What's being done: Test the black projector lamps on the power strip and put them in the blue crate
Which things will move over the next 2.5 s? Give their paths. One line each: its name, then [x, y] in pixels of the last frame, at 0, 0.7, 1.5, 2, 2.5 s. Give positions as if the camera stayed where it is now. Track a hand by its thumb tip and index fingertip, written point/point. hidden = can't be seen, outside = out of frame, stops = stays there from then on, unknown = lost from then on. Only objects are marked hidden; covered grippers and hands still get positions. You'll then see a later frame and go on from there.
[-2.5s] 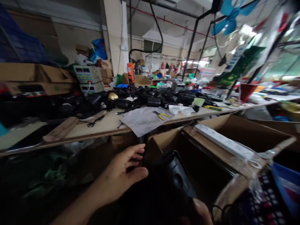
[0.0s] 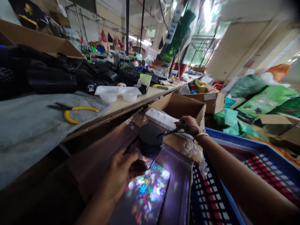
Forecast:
black projector lamp: [150, 141] [151, 138] [153, 144] [150, 147] [150, 150]

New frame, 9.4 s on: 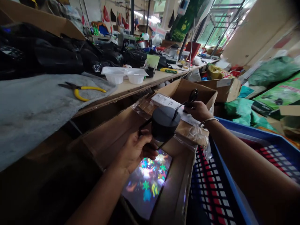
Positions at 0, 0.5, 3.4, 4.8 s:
black projector lamp: [165, 124] [167, 122] outside hidden
left hand: [154, 136]/[150, 134] [154, 136]/[150, 131] outside unknown

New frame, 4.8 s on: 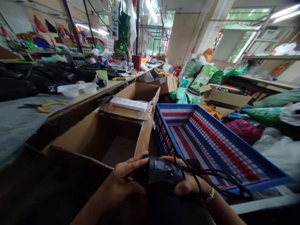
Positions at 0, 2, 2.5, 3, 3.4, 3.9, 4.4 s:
black projector lamp: [193, 164] hidden [188, 137] [147, 134] [127, 138] [123, 137] [109, 119]

